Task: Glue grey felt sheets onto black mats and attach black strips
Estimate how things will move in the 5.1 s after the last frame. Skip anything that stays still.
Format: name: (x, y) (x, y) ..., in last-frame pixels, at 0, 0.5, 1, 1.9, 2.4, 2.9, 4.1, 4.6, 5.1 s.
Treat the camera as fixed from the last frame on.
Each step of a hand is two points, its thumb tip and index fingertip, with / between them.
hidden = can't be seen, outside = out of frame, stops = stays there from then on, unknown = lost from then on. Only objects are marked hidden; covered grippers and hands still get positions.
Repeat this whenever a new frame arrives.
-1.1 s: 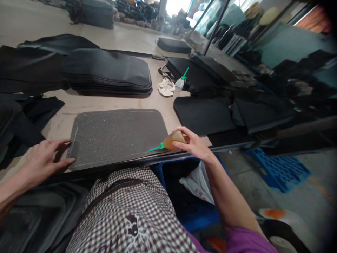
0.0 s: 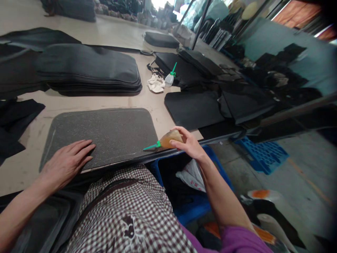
amber glue bottle with green nozzle: (171, 139) (184, 134) (171, 119) (167, 111) (162, 103) (162, 109) stops
black fabric strip: hidden hidden hidden hidden outside outside (135, 139) (137, 134) (136, 133)
left hand: (90, 159)/(95, 146) (90, 159)/(95, 146) (91, 159)/(94, 146) (46, 148)/(56, 139) (2, 117)/outside outside (127, 117)/(124, 120) (130, 109)/(128, 110) (130, 109)/(129, 109)
right hand: (171, 142)/(171, 132) (183, 138)/(185, 127) (169, 120)/(174, 114) (168, 112)/(170, 106) (161, 104)/(164, 102) (160, 111)/(168, 106) (136, 147)/(134, 144) (143, 145)/(144, 143) (141, 145)/(143, 144)

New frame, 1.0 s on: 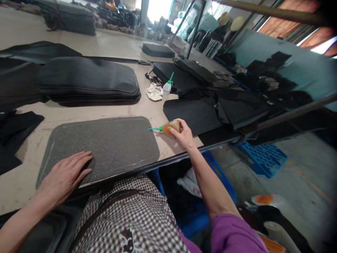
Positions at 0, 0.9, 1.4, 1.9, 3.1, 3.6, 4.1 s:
amber glue bottle with green nozzle: (171, 128) (166, 119) (161, 111) (161, 117) stops
black fabric strip: hidden hidden outside outside (135, 149) (137, 143) (136, 143)
left hand: (90, 171)/(93, 158) (44, 163)/(54, 153) outside outside (127, 128)/(124, 130) (129, 118)/(127, 119) (129, 118)/(128, 118)
right hand: (169, 129)/(174, 122) (167, 121)/(169, 114) (160, 113)/(163, 110) (160, 120)/(167, 115) (137, 158)/(134, 154) (144, 155)/(144, 152) (142, 155)/(143, 154)

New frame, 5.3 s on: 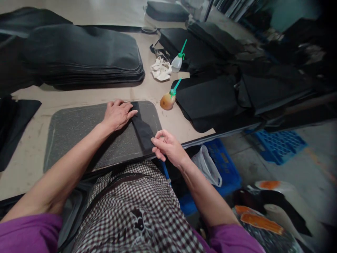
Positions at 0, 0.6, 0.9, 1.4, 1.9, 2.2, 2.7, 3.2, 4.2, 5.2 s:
left hand: (136, 112)/(134, 108) (136, 113)/(134, 108) (135, 115)/(134, 107) (135, 115)/(135, 107) (136, 114)/(134, 107) (137, 115)/(135, 106) (137, 115)/(135, 106) (137, 116)/(135, 106) (133, 149)/(133, 147) (127, 155)/(127, 156)
right hand: (151, 139)/(157, 140) (147, 148)/(152, 149) (145, 150)/(150, 151) (147, 146)/(153, 148) (152, 145)/(156, 146) (147, 153)/(150, 154) (149, 154)/(152, 156) (155, 164)/(149, 156) (146, 158)/(142, 154) (144, 152)/(142, 153)

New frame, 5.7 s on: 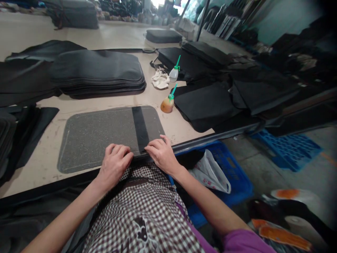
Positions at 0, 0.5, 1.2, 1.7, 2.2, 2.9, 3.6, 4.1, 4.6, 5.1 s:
black fabric strip: hidden hidden hidden hidden hidden hidden hidden (6, 119) (4, 127) (68, 136)
left hand: (131, 157)/(132, 156) (130, 159)/(132, 157) (129, 135)/(131, 133) (136, 109)/(136, 109) (135, 108)/(135, 107) (134, 107)/(135, 108) (100, 105)/(106, 101) (31, 134)/(45, 130) (7, 125)/(13, 118) (83, 172)/(103, 157)
right hand: (148, 151)/(145, 150) (147, 153)/(143, 151) (149, 157)/(142, 152) (150, 155)/(142, 150) (150, 155)/(142, 150) (150, 155)/(142, 150) (152, 155)/(143, 153) (142, 150)/(132, 146) (121, 152)/(116, 148) (72, 141)/(80, 135)

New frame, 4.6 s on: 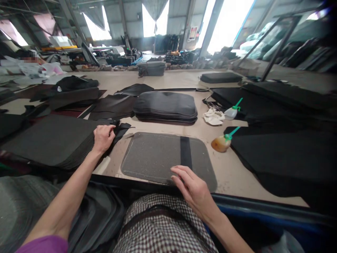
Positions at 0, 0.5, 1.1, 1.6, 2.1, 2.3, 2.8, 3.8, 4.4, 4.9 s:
black fabric strip: (116, 134) (166, 152) (153, 147) (152, 140) (152, 141) (151, 142) (145, 147) (153, 151) (209, 159) (209, 159)
black rounded fabric mat: (271, 158) (271, 158) (271, 158) (271, 158) (271, 158) (271, 158) (271, 158) (271, 158) (271, 158) (278, 152)
left hand: (113, 131)/(115, 128) (149, 181)/(166, 175) (145, 146)/(144, 148) (154, 133)/(151, 134) (154, 134)/(151, 133) (154, 134)/(151, 133) (153, 136)/(151, 137) (152, 139)/(151, 136) unknown
right hand: (176, 177)/(171, 171) (151, 156)/(149, 151) (147, 169)/(147, 162) (150, 164)/(150, 157) (149, 163)/(148, 158) (148, 163)/(148, 158) (143, 167)/(147, 163) (140, 180)/(142, 182) (256, 180)/(260, 172) (284, 185)/(275, 177)

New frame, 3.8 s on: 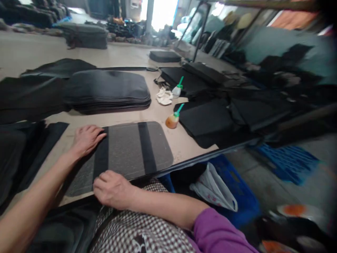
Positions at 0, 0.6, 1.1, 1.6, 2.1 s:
black fabric strip: (101, 155) (159, 155) stops
right hand: (98, 191)/(101, 191) (196, 144)/(198, 137) (210, 140)/(205, 136) (209, 138)/(207, 136) (206, 136)/(211, 137)

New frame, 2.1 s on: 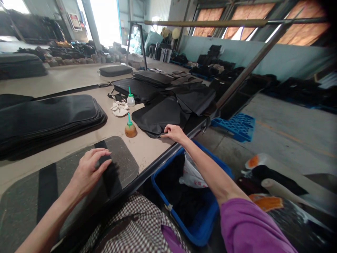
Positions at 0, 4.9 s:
black rounded fabric mat: (159, 117) (81, 183)
left hand: (109, 161)/(110, 156) (11, 226)/outside
right hand: (161, 135)/(165, 134) (127, 163)/(124, 153)

